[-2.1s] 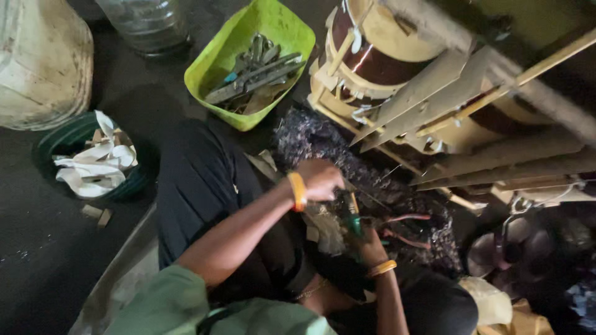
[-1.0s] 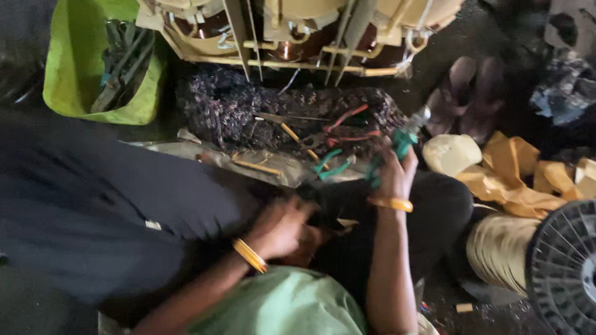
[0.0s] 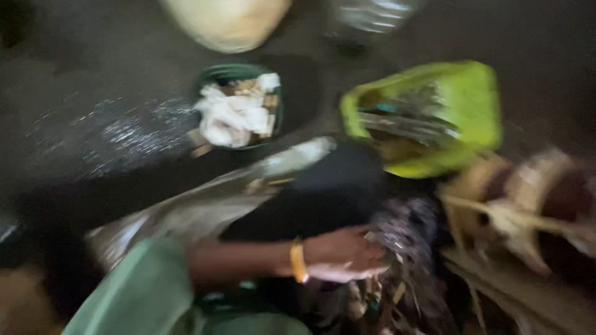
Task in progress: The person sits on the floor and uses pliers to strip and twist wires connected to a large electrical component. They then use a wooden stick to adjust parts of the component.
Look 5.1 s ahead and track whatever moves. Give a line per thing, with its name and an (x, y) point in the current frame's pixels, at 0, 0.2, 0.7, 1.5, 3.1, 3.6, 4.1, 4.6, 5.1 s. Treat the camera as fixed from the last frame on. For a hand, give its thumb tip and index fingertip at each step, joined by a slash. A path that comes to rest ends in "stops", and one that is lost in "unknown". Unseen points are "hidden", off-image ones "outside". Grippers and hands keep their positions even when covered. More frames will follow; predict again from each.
green-handled pliers: (374, 291) (380, 313) (371, 293) hidden outside outside (453, 333) outside outside
long white insulating sleeve: hidden hidden hidden hidden (276, 223) (432, 312) (438, 313) (436, 308) (412, 325)
left hand: (363, 271)/(380, 263) (368, 208)/(388, 189) (359, 152)/(373, 121) outside (484, 321)/(483, 329) (490, 329)/(509, 334) (487, 331)/outside (483, 316)/(504, 323) outside
right hand: (359, 291)/(373, 278) (349, 290)/(365, 282) (368, 292)/(381, 286) (361, 248)/(365, 241) (434, 330)/(433, 326) (436, 321)/(444, 316) (437, 316)/(442, 311) (436, 327)/(448, 331) outside

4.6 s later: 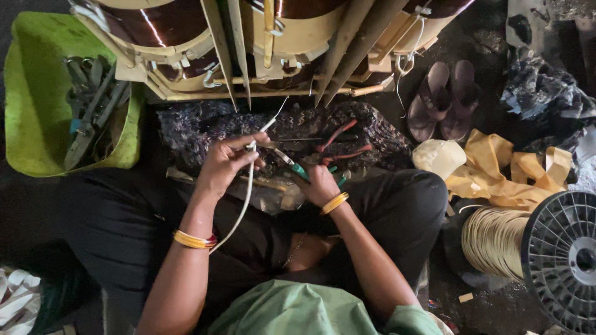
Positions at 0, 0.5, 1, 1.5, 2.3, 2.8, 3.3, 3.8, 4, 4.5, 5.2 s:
green-handled pliers: (300, 171) (308, 187) stops
long white insulating sleeve: (248, 198) (267, 221) hidden hidden hidden hidden hidden hidden hidden hidden hidden
short white sleeve piece: hidden (307, 164) (369, 145) (355, 155) (350, 160) (354, 159) (349, 160) (347, 149) (352, 136) (355, 119) (373, 98)
thin coil lead wire: (399, 95) (399, 95) (389, 81) (391, 91) (390, 88) (389, 88) (391, 83) (383, 80) (387, 83) (399, 71) (403, 54)
left hand: (258, 155)/(265, 137) (295, 173)/(304, 169) (381, 107)/(383, 103) (364, 126)/(367, 108) (364, 131)/(371, 110) (364, 131)/(368, 110) (365, 107)/(367, 103) (361, 108)/(364, 105) (364, 109)/(365, 106) (378, 85)/(380, 81) (383, 62)/(386, 65)
right hand: (289, 178)/(296, 164) (314, 156)/(309, 150) (374, 138)/(375, 125) (357, 143)/(352, 134) (352, 151)/(348, 144) (356, 148)/(349, 138) (353, 147)/(347, 137) (354, 136)/(347, 125) (361, 121)/(365, 111) (362, 107)/(373, 100) (381, 80)/(387, 80)

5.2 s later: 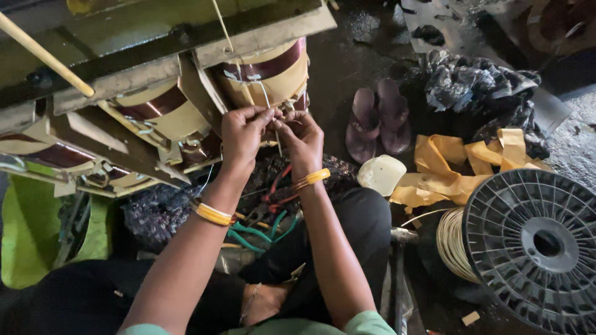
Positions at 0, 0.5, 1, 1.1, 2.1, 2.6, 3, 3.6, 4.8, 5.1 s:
short white sleeve piece: (277, 140) (272, 135) (272, 128) (274, 119) (268, 127) (263, 130) (265, 121) (273, 111) stops
thin coil lead wire: (268, 104) (267, 101) (266, 98) (268, 99) (264, 113) (258, 144) (257, 138) (273, 136) (267, 143) (257, 147)
left hand: (272, 111)/(278, 112) (273, 110)/(275, 109) (271, 101)/(272, 103) (271, 108)/(277, 106) (272, 108)/(267, 115) (258, 146)/(267, 150) (258, 140)/(264, 148) (272, 156)/(273, 142) (262, 157)/(262, 150) (245, 166)/(251, 159)
right hand: (277, 124)/(284, 122) (275, 121)/(281, 118) (272, 126)/(270, 121) (275, 122)/(272, 117) (271, 136)/(267, 139) (274, 214)/(270, 207) (282, 153)/(281, 155) (277, 121)/(271, 120) (288, 101)/(277, 101) (275, 207)/(280, 203)

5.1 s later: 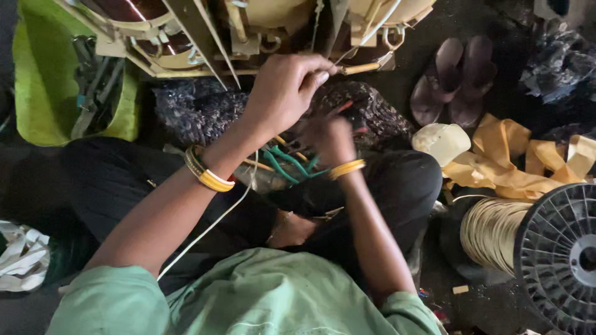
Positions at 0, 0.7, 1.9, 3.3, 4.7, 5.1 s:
green-handled pliers: (282, 162) (324, 118) (341, 156) stops
short white sleeve piece: (377, 26) (377, 26) (401, 11) outside outside outside
thin coil lead wire: (347, 54) (361, 38) (381, 45) outside outside outside
left hand: (323, 74)/(333, 68) (327, 70)/(333, 67) (365, 58)/(369, 50) outside (390, 42)/outside (389, 37)/outside
right hand: (310, 133)/(316, 131) (308, 128)/(308, 125) (402, 64)/(408, 41) outside outside outside

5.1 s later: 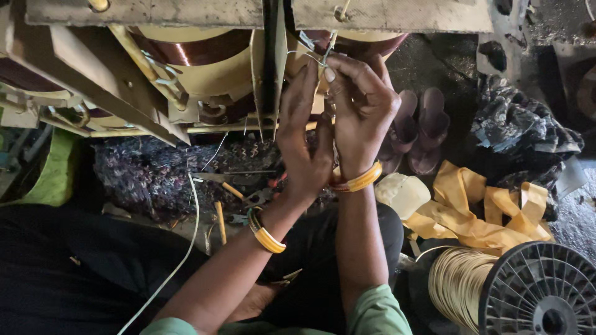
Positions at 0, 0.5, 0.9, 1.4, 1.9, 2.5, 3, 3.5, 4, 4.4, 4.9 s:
thin coil lead wire: (305, 54) (314, 36) (313, 39) (317, 40) (318, 44) (335, 74) (324, 90) (327, 104) (324, 90) (325, 87) (334, 97)
left hand: (320, 117)/(307, 68) (317, 89)/(316, 59) (319, 77)/(317, 56) (320, 78)/(320, 58) (324, 81)/(319, 57) (325, 83)/(322, 63) (322, 99)/(317, 82) (317, 102)/(321, 94) (317, 87)/(315, 86) (323, 100)/(321, 84) (327, 102)/(322, 90)
right hand: (329, 74)/(332, 56) (328, 74)/(330, 61) (333, 77)/(336, 64) (336, 72)/(334, 58) (335, 75)/(337, 58) (359, 73)/(363, 72) (344, 86)/(365, 84) (320, 110)/(343, 85) (330, 105)/(335, 85) (336, 106)/(333, 83) (339, 107)/(356, 102)

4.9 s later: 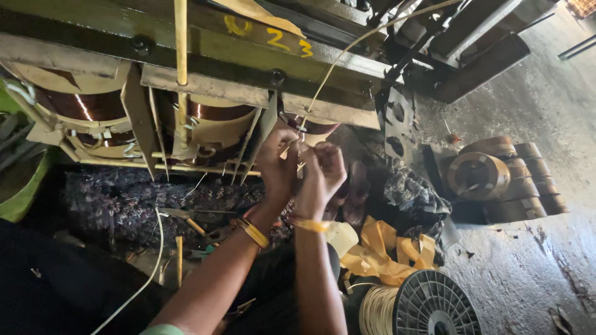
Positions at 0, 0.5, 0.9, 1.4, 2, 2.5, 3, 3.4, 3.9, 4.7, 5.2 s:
left hand: (296, 141)/(293, 134) (284, 131)/(287, 128) (291, 137)/(293, 127) (293, 140)/(291, 134) (287, 132)/(289, 131) (296, 143)/(290, 132) (288, 131)/(291, 127) (296, 142)/(295, 131) (287, 138)/(294, 134) (301, 141)/(296, 137) (295, 132)/(294, 129)
right hand: (305, 143)/(315, 141) (295, 142)/(299, 130) (302, 138)/(306, 126) (294, 144)/(307, 143) (299, 141)/(303, 129) (299, 143)/(314, 142) (300, 145)/(301, 131) (307, 137)/(322, 134) (302, 142)/(309, 135) (303, 143)/(318, 142) (307, 145)/(311, 134)

